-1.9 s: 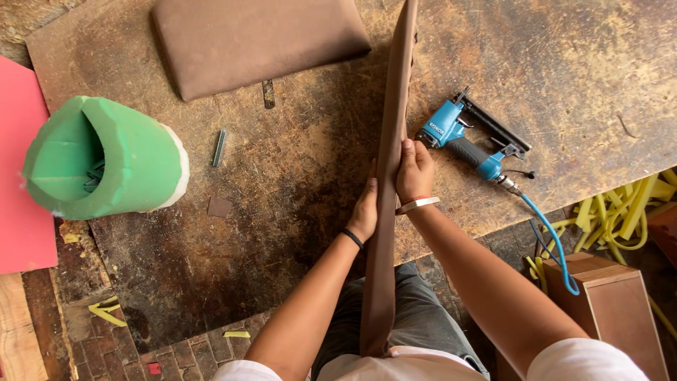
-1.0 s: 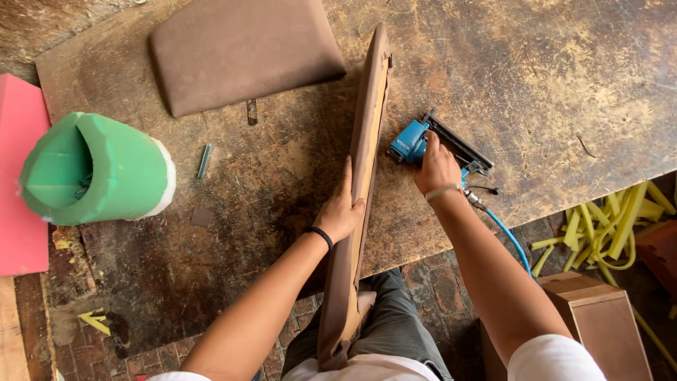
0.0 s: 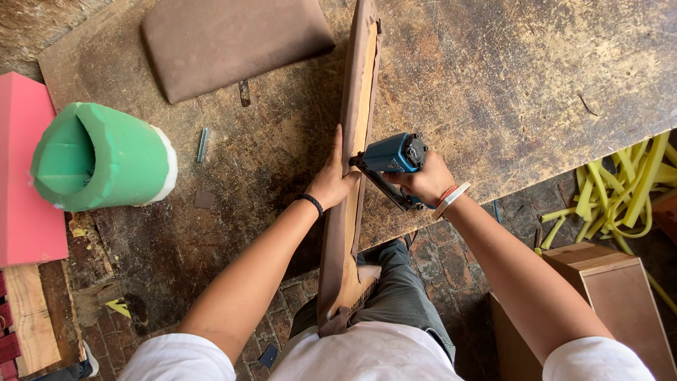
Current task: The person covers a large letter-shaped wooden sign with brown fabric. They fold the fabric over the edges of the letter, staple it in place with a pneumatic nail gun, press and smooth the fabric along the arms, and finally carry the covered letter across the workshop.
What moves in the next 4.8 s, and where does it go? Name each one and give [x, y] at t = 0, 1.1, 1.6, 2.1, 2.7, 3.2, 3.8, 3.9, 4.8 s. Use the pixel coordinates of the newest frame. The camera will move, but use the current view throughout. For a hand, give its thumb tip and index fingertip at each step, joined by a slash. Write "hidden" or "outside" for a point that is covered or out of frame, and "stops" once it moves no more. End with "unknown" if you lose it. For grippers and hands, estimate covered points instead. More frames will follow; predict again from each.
L-shaped wooden letter covered in brown fabric: [351, 185] [373, 161] [376, 164] [367, 166] [359, 168] [355, 169] [357, 167] [358, 168] [395, 171]
blue pneumatic staple gun: [394, 167] [444, 141] [444, 141] [444, 141] [407, 155] [398, 175] [414, 173] [428, 159] [463, 152]
left hand: [359, 174]/[335, 124] [367, 143]/[361, 119] [383, 187]/[366, 150] [371, 193]/[351, 149] [358, 189]/[341, 142] [356, 190]/[340, 140] [353, 196]/[336, 140] [356, 189]/[340, 133] [384, 193]/[383, 164]
right hand: [388, 178]/[402, 179] [382, 166]/[378, 180] [389, 172]/[382, 177] [389, 164]/[394, 161] [396, 164]/[403, 161] [390, 182]/[396, 179] [403, 184]/[417, 172] [414, 169]/[432, 143] [410, 194]/[403, 204]

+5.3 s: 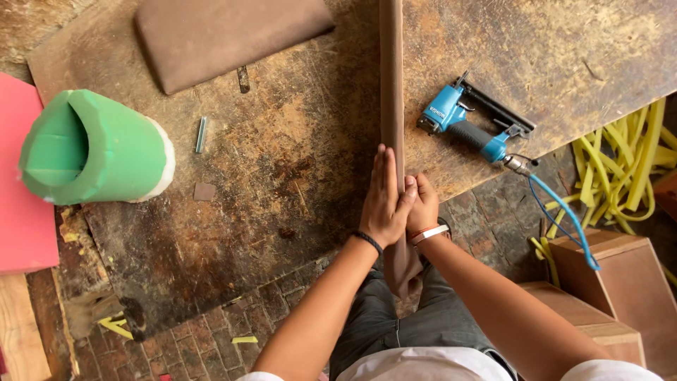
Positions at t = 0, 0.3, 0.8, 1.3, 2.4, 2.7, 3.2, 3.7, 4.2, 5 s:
L-shaped wooden letter covered in brown fabric: [394, 146] [376, 139] [365, 149] [359, 153] [333, 104] [329, 47] [352, 45] [353, 55] [362, 76] [380, 66]
blue pneumatic staple gun: [473, 120] [473, 120] [453, 105] [414, 154] [493, 76] [520, 85] [520, 85] [520, 85] [520, 85] [490, 89]
left hand: [410, 184]/[386, 146] [380, 201]/[352, 172] [360, 193]/[336, 153] [360, 189]/[332, 150] [324, 104]/[304, 28] [329, 42]/outside [320, 91]/[329, 57] [312, 99]/[307, 61] [339, 119]/[320, 70] [363, 106]/[342, 43]
right hand: [407, 176]/[401, 186] [379, 169]/[376, 178] [423, 121]/[436, 81] [400, 159]/[409, 153] [458, 91]/[467, 59] [392, 95]/[386, 84] [352, 27]/[348, 65] [333, 91]/[347, 110] [420, 103]/[429, 91] [471, 108]/[485, 101]

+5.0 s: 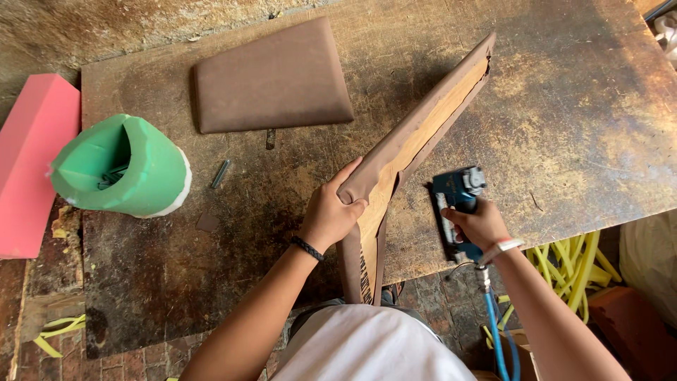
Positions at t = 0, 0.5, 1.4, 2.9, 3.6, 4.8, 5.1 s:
L-shaped wooden letter covered in brown fabric: [383, 178] [383, 182] [371, 174] [383, 136] [396, 156] [366, 143] [338, 132]
blue pneumatic staple gun: [459, 210] [425, 194] [449, 197] [472, 217] [469, 214] [427, 180] [440, 174]
left hand: [364, 203]/[359, 155] [364, 200]/[361, 152] [346, 190]/[340, 152] [363, 154]/[367, 106] [381, 157]/[378, 114] [357, 159]/[345, 114] [308, 147]/[306, 143]
right hand: [444, 216]/[455, 212] [425, 219]/[424, 208] [438, 220]/[454, 210] [366, 173]/[376, 160] [446, 222]/[473, 200] [410, 192]/[418, 179] [433, 194]/[448, 161]

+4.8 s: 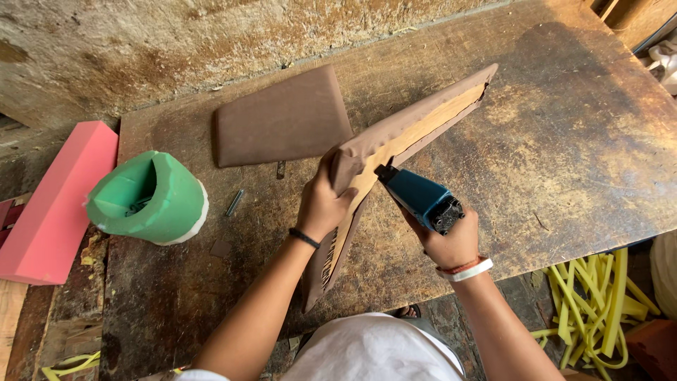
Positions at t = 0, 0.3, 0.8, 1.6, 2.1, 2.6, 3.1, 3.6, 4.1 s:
L-shaped wooden letter covered in brown fabric: [365, 169] [342, 163] [356, 238] [351, 223] [356, 226] [360, 237] [359, 227] stops
blue pneumatic staple gun: [423, 201] [439, 197] [391, 203] [395, 199] [375, 197] [352, 225] [363, 195] stops
left hand: [357, 185]/[344, 144] [314, 177]/[313, 174] [311, 266]/[339, 255] [336, 259]/[328, 238] [344, 248]/[328, 230] [352, 250]/[327, 227] [319, 276]/[344, 258] [325, 279]/[349, 270] [326, 277]/[349, 266]
right hand: [407, 213]/[415, 201] [434, 216]/[446, 185] [378, 226]/[371, 213] [340, 246]/[344, 249] [384, 219]/[387, 202] [358, 237]/[368, 236] [366, 215]/[355, 193] [333, 279]/[345, 291] [332, 269]/[345, 282]

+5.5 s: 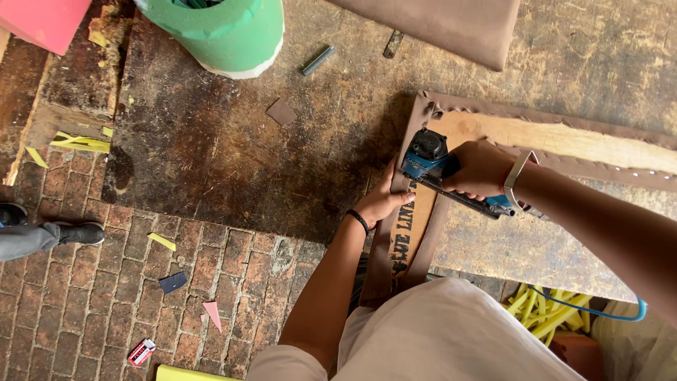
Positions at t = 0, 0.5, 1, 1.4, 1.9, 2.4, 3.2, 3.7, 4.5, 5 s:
L-shaped wooden letter covered in brown fabric: [455, 129] [450, 134] [454, 127] [453, 124] [456, 118] [456, 114] [458, 117] [435, 107] outside outside
blue pneumatic staple gun: [442, 169] [441, 197] [426, 183] [423, 198] [407, 203] [390, 220] [511, 222] [545, 202] [587, 225] [587, 225]
left hand: [416, 196]/[397, 154] [386, 204]/[393, 190] [403, 210]/[389, 171] [370, 209]/[388, 208] [386, 225]/[382, 191] [370, 254]/[371, 192] [371, 222]/[362, 194] [395, 190]/[358, 140] [425, 3]/outside [516, 18]/outside
right hand: [440, 187]/[453, 190] [446, 214]/[457, 214] [429, 196]/[444, 203] [424, 211]/[438, 212] [419, 214]/[433, 220] [407, 230]/[420, 228] [498, 238]/[510, 213] [515, 220]/[524, 199] [588, 74]/outside [393, 86]/[437, 89]

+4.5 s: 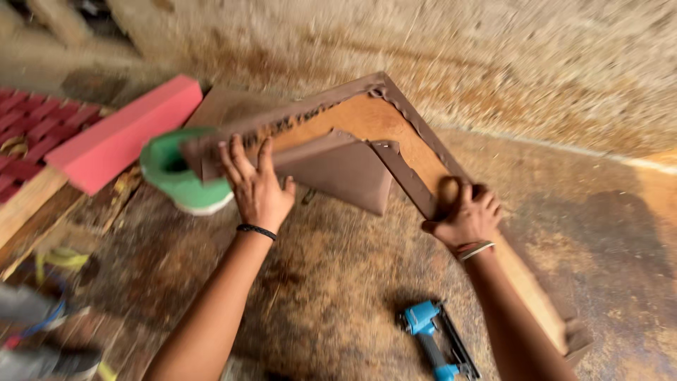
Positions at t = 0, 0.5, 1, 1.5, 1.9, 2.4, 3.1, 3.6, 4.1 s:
L-shaped wooden letter covered in brown fabric: [376, 119] [380, 164] [303, 306] [284, 363] [298, 375] [315, 363] [312, 377] outside outside
blue pneumatic staple gun: [436, 339] [436, 339] [436, 339] [436, 339] [436, 339] [436, 339] [444, 370] [411, 318] [394, 342]
left hand: [298, 187]/[278, 150] [368, 195]/[368, 161] [266, 321]/[287, 295] outside/[273, 340] [345, 322]/[345, 300] [391, 305]/[398, 275] [369, 319]/[377, 278] [365, 322]/[375, 281] [362, 328]/[376, 280]
right hand: [422, 227]/[461, 180] [297, 231]/[338, 235] [382, 285]/[386, 286] [361, 300]/[363, 297] [386, 297]/[374, 303] [383, 299]/[378, 301] outside/[451, 375] [399, 334]/[402, 347] [385, 353]/[396, 370]

